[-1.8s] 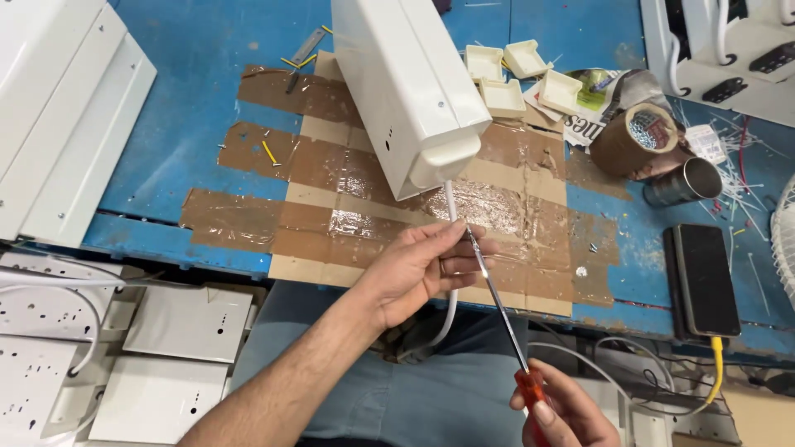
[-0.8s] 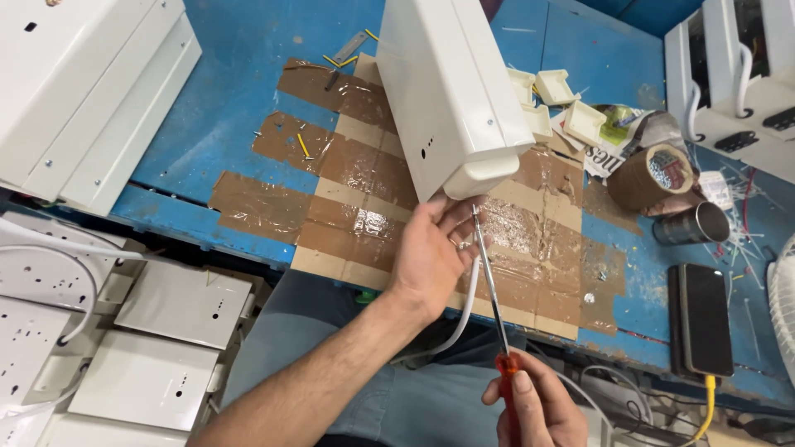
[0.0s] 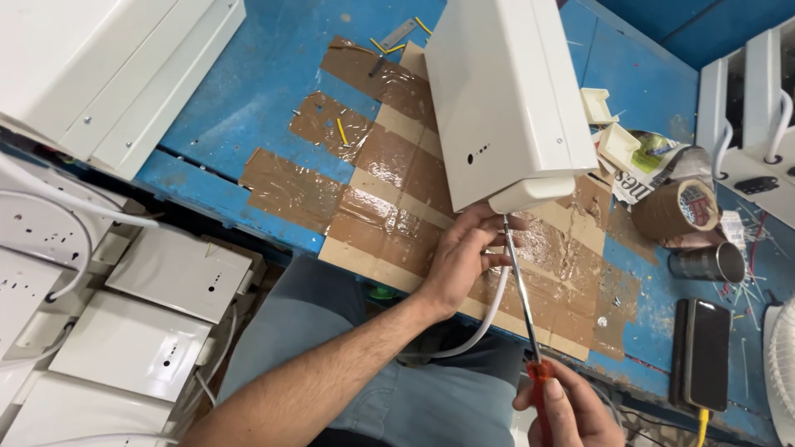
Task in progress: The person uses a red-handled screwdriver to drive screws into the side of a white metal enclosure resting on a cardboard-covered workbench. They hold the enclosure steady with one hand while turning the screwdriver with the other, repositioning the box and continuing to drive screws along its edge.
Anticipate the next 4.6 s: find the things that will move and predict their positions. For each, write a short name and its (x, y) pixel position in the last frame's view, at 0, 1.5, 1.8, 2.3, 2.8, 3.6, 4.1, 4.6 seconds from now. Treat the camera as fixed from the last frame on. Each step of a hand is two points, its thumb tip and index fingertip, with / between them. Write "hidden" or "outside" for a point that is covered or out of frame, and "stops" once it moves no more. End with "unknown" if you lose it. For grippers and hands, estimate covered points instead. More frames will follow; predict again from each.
red-handled screwdriver: (533, 344) (536, 335) (520, 336) (513, 331) (517, 330) (518, 329) (539, 333) (522, 328)
left hand: (485, 226)/(509, 206) (504, 237)/(533, 232) (507, 238)/(518, 246) (511, 244)/(519, 251) (514, 241)/(524, 248) (514, 246)/(522, 253) (517, 246)/(524, 256) (511, 228)/(515, 243)
right hand: (551, 386)/(538, 365) (570, 372)/(539, 355) (531, 383)/(544, 357) (540, 372)/(513, 367) (549, 380)/(510, 391) (545, 380)/(500, 390) (560, 397)/(557, 376) (526, 378)/(545, 360)

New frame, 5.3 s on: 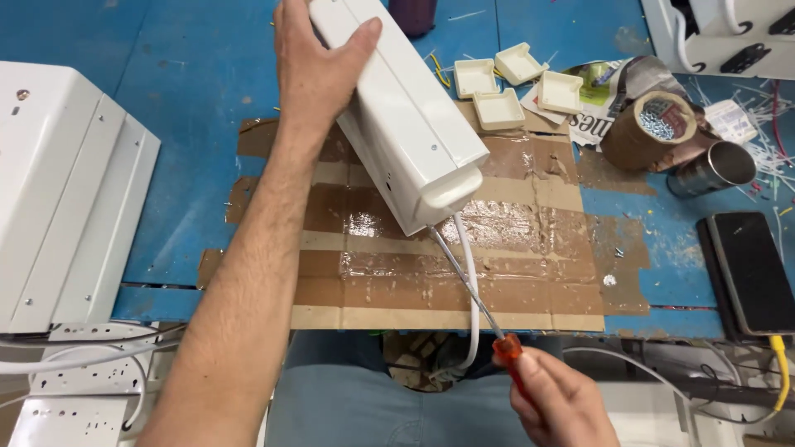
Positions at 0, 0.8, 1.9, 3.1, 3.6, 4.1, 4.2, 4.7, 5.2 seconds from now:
red-handled screwdriver: (494, 328) (485, 326) (487, 328) (482, 328) (483, 330) (485, 332) (481, 330) stops
left hand: (374, 32)/outside (363, 41)/(313, 1) (369, 40)/(320, 2) (362, 38)/(313, 4) (356, 37)/outside (355, 41)/(304, 3) (355, 39)/(306, 1) (356, 41)/(306, 4) (351, 41)/(300, 0)
right hand: (527, 362)/(530, 342) (494, 379)/(488, 360) (513, 367)/(494, 357) (507, 371)/(491, 368) (492, 363)/(493, 341) (512, 358)/(507, 342) (518, 356)/(495, 354) (511, 359)/(476, 367) (489, 357)/(496, 340)

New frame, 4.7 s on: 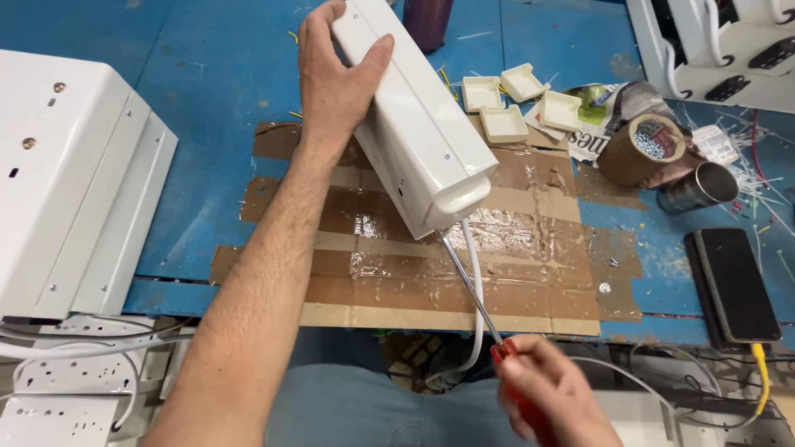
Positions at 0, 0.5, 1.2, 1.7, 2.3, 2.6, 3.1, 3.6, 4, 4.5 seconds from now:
red-handled screwdriver: (494, 333) (492, 331) (553, 233) (522, 221) (541, 271) (560, 262) (530, 359) (536, 371) (526, 386) (527, 381)
white metal enclosure with cable: (411, 118) (404, 121) (407, 118) (415, 158) (426, 198) (426, 198) (416, 192) stops
left hand: (384, 47)/(338, 10) (379, 47)/(331, 6) (337, 15)/(347, 20) (395, 28)/(370, 70) (433, 110)/(415, 104) (477, 338)/(462, 302) (480, 323)/(451, 275) (482, 329)/(456, 276) stops
right hand: (525, 358)/(489, 367) (505, 356)/(509, 341) (482, 269)/(517, 256) (438, 254)/(473, 257) (480, 311)/(491, 305) (496, 306)/(517, 288) (521, 400)/(530, 393) (536, 426)/(543, 405) (538, 442)/(545, 406) (544, 412)/(554, 394)

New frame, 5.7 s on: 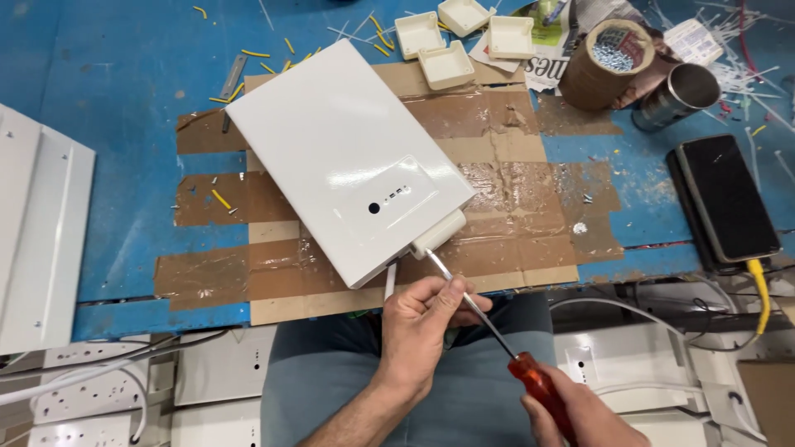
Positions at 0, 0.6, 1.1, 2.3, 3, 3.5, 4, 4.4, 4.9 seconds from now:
red-handled screwdriver: (508, 349) (505, 347) (508, 346) (506, 338) (512, 331) (508, 332) (514, 333) (508, 332) (508, 331)
left hand: (457, 285)/(476, 297) (449, 280)/(467, 290) (450, 278)/(464, 291) (435, 267)/(456, 262) (439, 287)/(404, 244) (435, 279)/(418, 250) (445, 269)/(459, 265) (439, 261)/(456, 267) (439, 262)/(461, 269)
right hand: (528, 399)/(539, 367) (546, 391)/(559, 361) (559, 387)/(555, 365) (547, 394)/(538, 363) (551, 366)/(530, 357) (530, 377)/(539, 341) (541, 373)/(534, 352) (550, 377)/(541, 355) (572, 363)/(537, 352)

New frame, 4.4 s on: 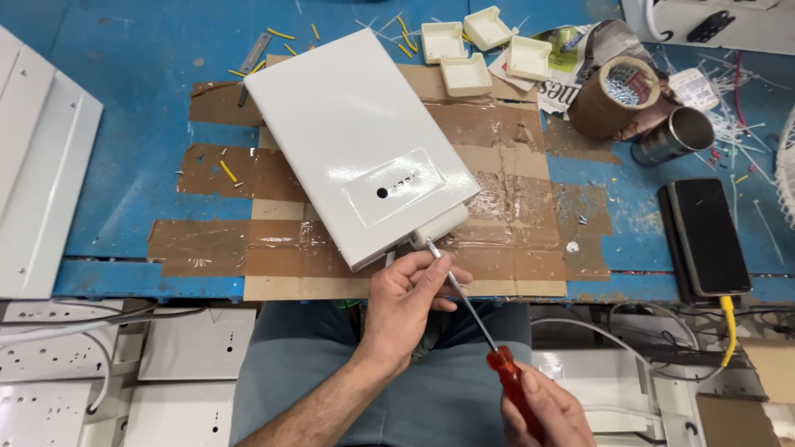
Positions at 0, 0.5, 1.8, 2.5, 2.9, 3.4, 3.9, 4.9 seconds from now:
red-handled screwdriver: (491, 340) (492, 339) (476, 314) (486, 314) stops
white metal enclosure with cable: (361, 147) (361, 147) (350, 129) stops
left hand: (443, 260)/(458, 268) (443, 261)/(462, 271) (427, 233)/(446, 237) (423, 236)/(445, 238) (422, 232)/(446, 236) (416, 227)/(441, 229) stops
right hand: (528, 387)/(519, 366) (551, 375)/(518, 363) (512, 351)/(488, 332) (501, 352)/(496, 323) (512, 359)/(495, 332) (517, 360)/(507, 332) (516, 359)/(509, 327) (512, 358)/(502, 328)

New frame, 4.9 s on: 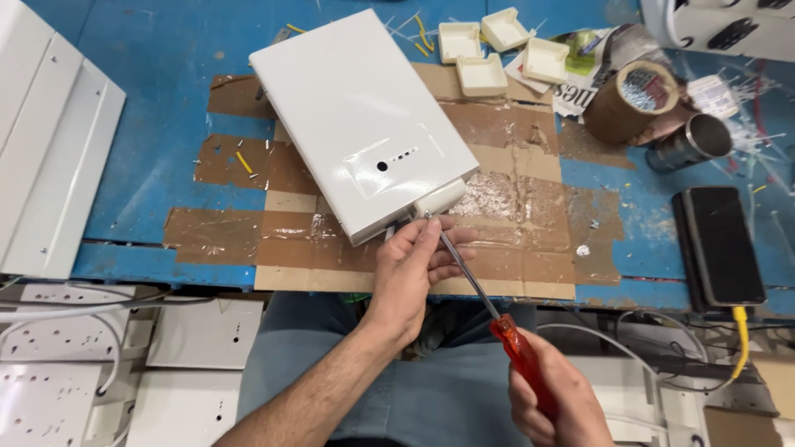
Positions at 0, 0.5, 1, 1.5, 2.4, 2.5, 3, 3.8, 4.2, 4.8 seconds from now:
red-handled screwdriver: (493, 312) (494, 309) (492, 300) stops
left hand: (429, 222)/(452, 224) (436, 222)/(457, 224) (428, 212)/(452, 216) (439, 213)/(457, 215) (437, 215)/(456, 218) (436, 215)/(456, 220) (436, 224)/(457, 225) (445, 226)/(461, 239) stops
right hand: (523, 360)/(513, 329) (552, 346)/(515, 319) (514, 342)/(521, 302) (528, 320)/(491, 308) (497, 322)/(511, 292) (505, 323)/(519, 293) (499, 338)/(502, 303) (498, 337)/(514, 299) (523, 344)/(487, 322) (510, 334)/(497, 305)

